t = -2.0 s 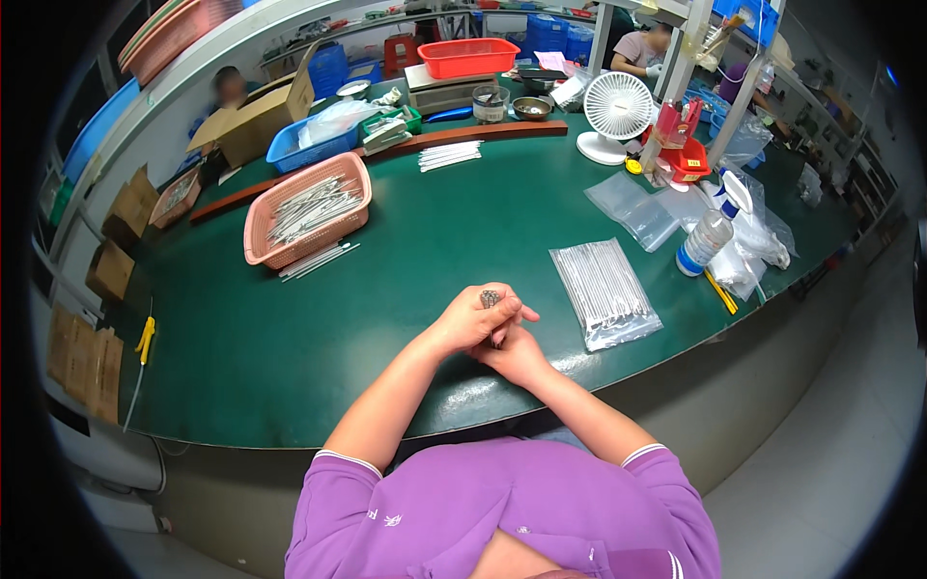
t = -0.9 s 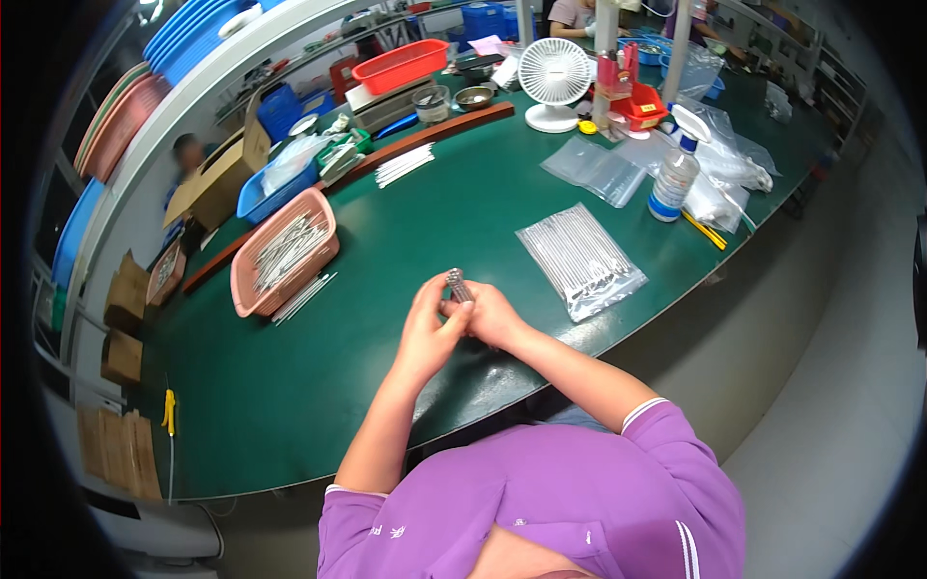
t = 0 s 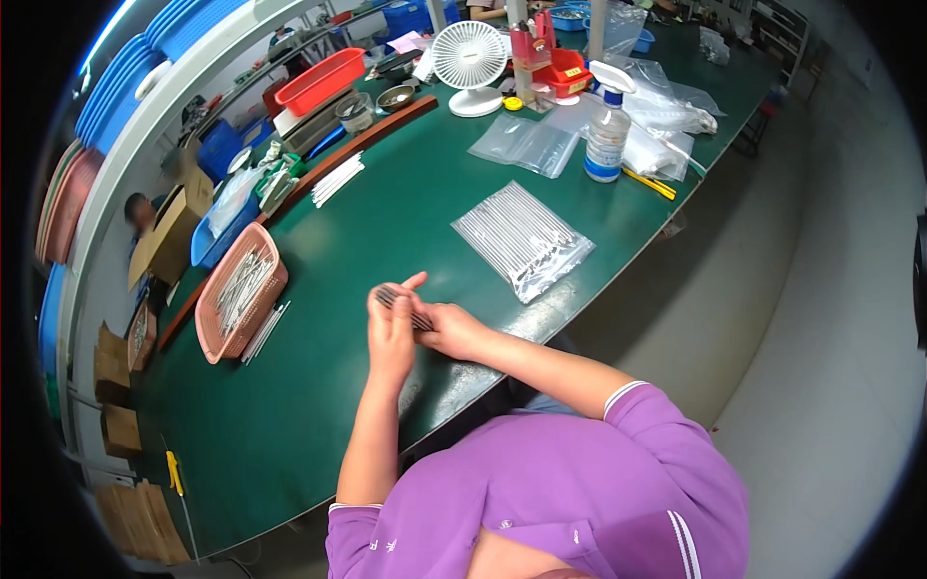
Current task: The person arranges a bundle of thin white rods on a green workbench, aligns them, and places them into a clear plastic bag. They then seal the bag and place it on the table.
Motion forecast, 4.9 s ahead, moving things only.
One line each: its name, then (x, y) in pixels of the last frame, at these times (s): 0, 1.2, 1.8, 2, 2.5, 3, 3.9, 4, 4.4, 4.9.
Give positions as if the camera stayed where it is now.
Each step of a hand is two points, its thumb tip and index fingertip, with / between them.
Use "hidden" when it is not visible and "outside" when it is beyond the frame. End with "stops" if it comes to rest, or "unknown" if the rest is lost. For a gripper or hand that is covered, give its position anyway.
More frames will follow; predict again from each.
bundle of thin white rods: (406, 310) (593, 291) (542, 263) hidden hidden hidden hidden hidden hidden hidden
clear plastic bag of rods: (521, 240) (521, 232) (522, 258) (526, 268) (527, 268) (533, 269) stops
left hand: (400, 293)/(404, 290) (539, 263)/(529, 260) (549, 292)/(538, 294) (560, 322)/(549, 302) (547, 329)/(523, 284) (504, 292)/(496, 259) (511, 285)/(508, 252) (507, 289)/(504, 255) (498, 294)/(500, 254) (483, 285)/(492, 265)
right hand: (406, 337)/(402, 311) (600, 312)/(592, 326) (538, 290)/(535, 287) (552, 313)/(551, 273) (544, 300)/(540, 270) (551, 291)/(537, 268) (551, 300)/(538, 275) (554, 295)/(543, 268) (544, 322)/(523, 302) (545, 325)/(524, 305)

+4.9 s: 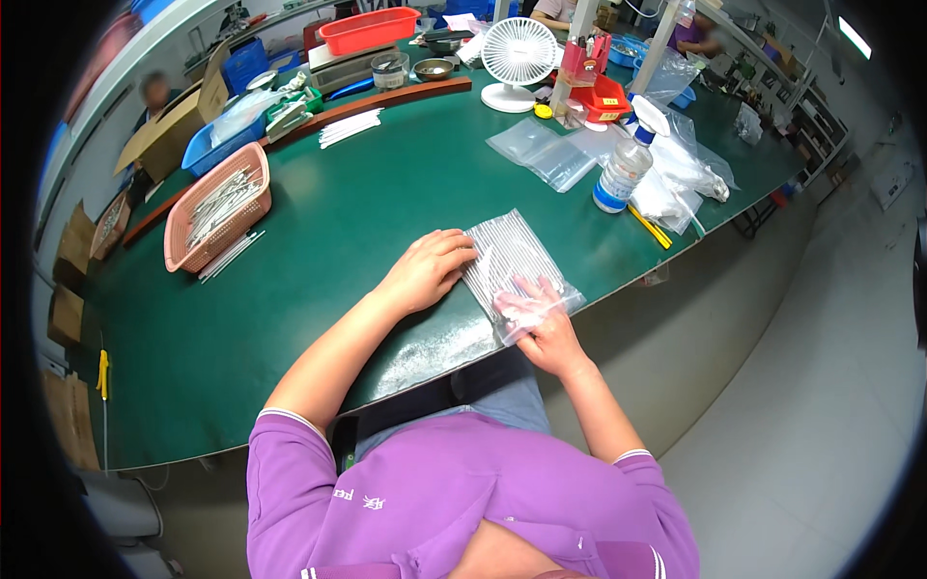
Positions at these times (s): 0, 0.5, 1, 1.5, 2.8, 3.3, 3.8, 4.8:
clear plastic bag of rods: (516, 274) (514, 273) (511, 274) (510, 272) (500, 271) (488, 270) (486, 255) (483, 264)
left hand: (459, 272)/(474, 255) (462, 280)/(476, 259) (507, 285)/(512, 255) (522, 265)/(523, 238) (485, 330)/(523, 292) (458, 324)/(474, 283) (465, 304)/(476, 271) (466, 330)/(455, 326)
right hand: (509, 330)/(495, 303) (523, 323)/(517, 293) (542, 326)/(545, 306) (570, 294)/(581, 287) (552, 311)/(555, 299) (524, 316)/(529, 300) (521, 296)/(525, 276) (478, 311)/(479, 302)

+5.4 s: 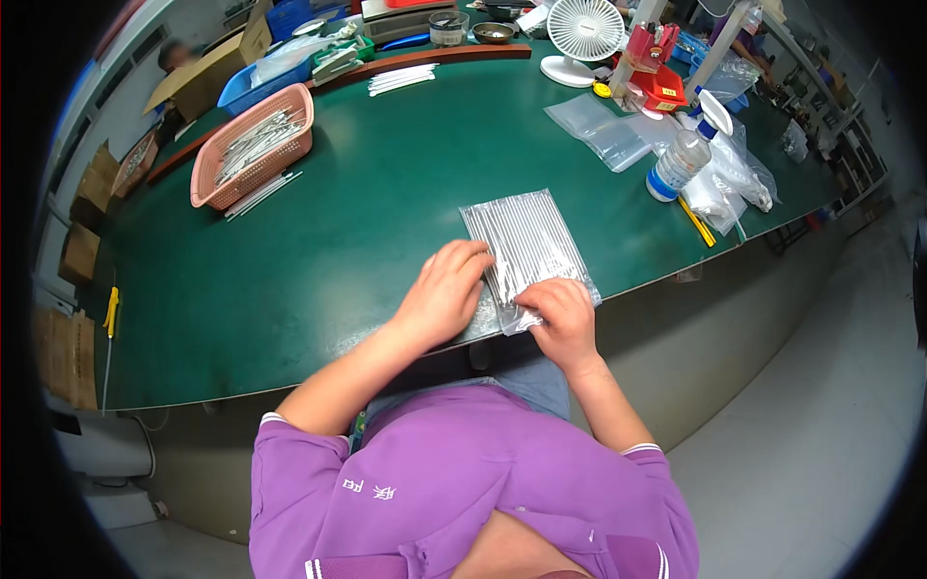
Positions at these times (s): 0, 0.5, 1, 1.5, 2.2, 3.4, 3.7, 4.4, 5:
left hand: (480, 281)/(489, 264) (486, 249)/(491, 245) (494, 261)/(501, 244) (480, 268)/(488, 255) (494, 281)/(495, 252) (548, 278)/(553, 245) (545, 283)/(551, 247) (546, 291)/(563, 253) (537, 311)/(564, 274)
right hand: (531, 311)/(524, 301) (554, 307)/(551, 290) (548, 310)/(552, 294) (515, 304)/(523, 287) (568, 322)/(572, 314) (578, 298)/(589, 306) (571, 306)/(583, 308) (577, 310)/(583, 291) (578, 289)/(584, 278)

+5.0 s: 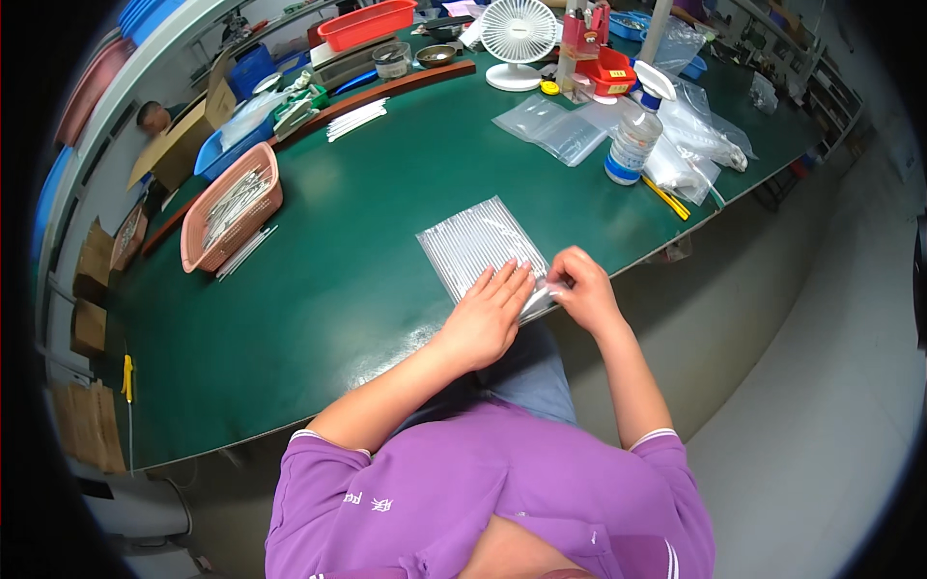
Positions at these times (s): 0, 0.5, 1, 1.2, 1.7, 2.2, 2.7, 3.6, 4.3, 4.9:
clear plastic bag of rods: (485, 261) (483, 277) (482, 275) (485, 269) (482, 268) (491, 292) (485, 284) (490, 293) (502, 293) (484, 291)
left hand: (513, 319)/(532, 278) (469, 352)/(477, 331) (466, 355)/(457, 349) (466, 354)/(455, 344) (456, 332)/(457, 324) (470, 371)/(465, 370) (491, 348)/(487, 292) (460, 257)/(461, 220) (473, 267)/(477, 234) (475, 312)/(488, 275)
right hand: (551, 291)/(554, 279) (494, 325)/(479, 283) (466, 322)/(456, 291) (458, 313)/(455, 288) (543, 324)/(538, 308) (556, 343)/(557, 336) (509, 345)/(489, 299) (491, 342)/(483, 304) (480, 351)/(468, 313) (523, 334)/(518, 302)

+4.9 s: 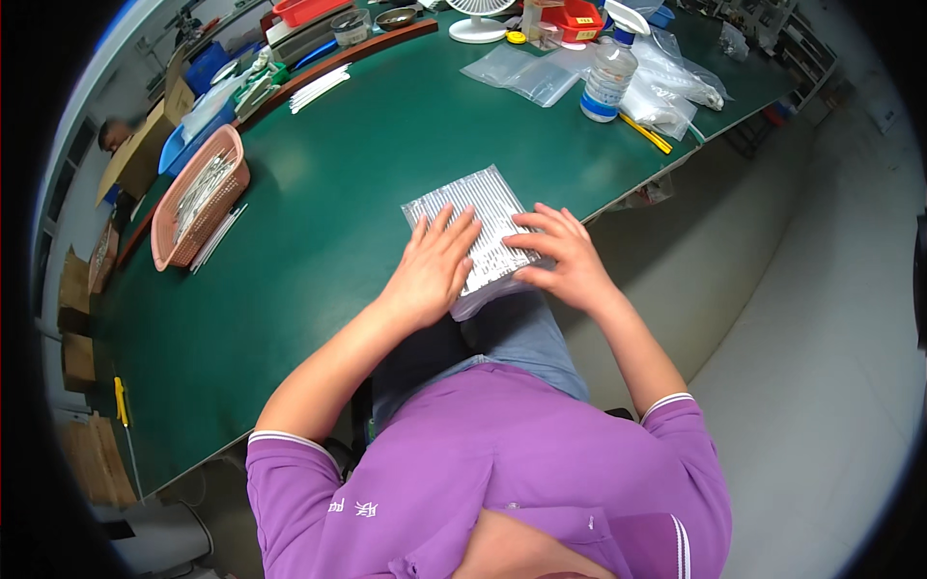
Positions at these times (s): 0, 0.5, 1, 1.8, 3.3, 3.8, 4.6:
left hand: (463, 260)/(472, 220) (499, 281)/(508, 233) (518, 264)/(520, 211) (471, 313)/(478, 295) (473, 296)/(454, 296) (478, 305)/(464, 302) (464, 301)/(451, 302)
right hand: (517, 277)/(508, 244) (556, 248)/(545, 233) (540, 253)/(531, 229) (549, 274)/(539, 256) (500, 281)/(499, 275) (499, 296)/(488, 289) (485, 279)/(483, 273)

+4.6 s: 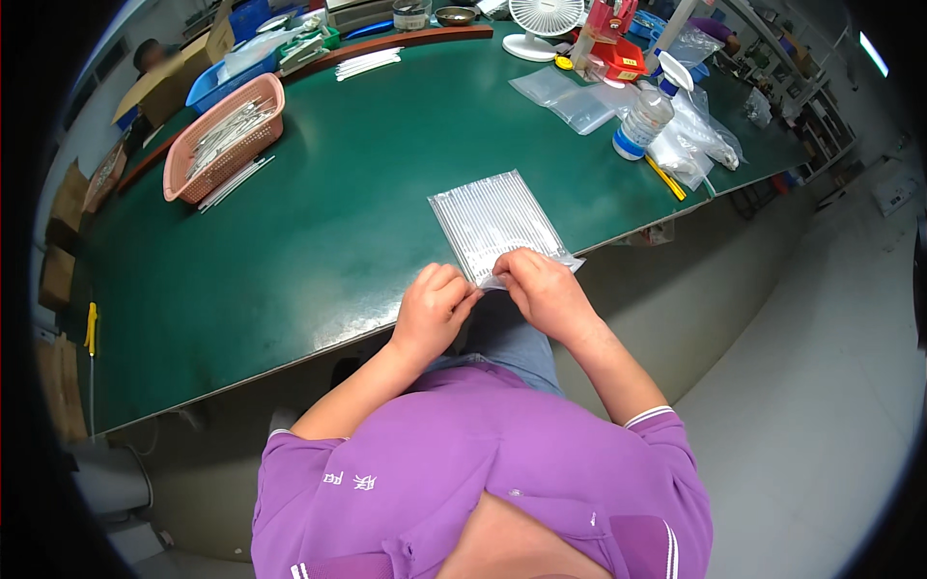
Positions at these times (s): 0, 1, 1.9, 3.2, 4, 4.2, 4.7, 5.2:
left hand: (477, 296)/(466, 294) (482, 280)/(476, 265) (486, 295)/(473, 282) (498, 276)/(486, 273) (491, 268)/(481, 273) (491, 275)/(481, 275) (519, 289)/(518, 279) (506, 282)/(501, 276)
right hand: (504, 277)/(503, 271) (509, 270)/(512, 255) (518, 271)/(516, 267) (526, 282)/(529, 275) (532, 292)/(537, 281) (544, 270)/(551, 263) (554, 277)/(558, 265) (570, 269)/(574, 261)

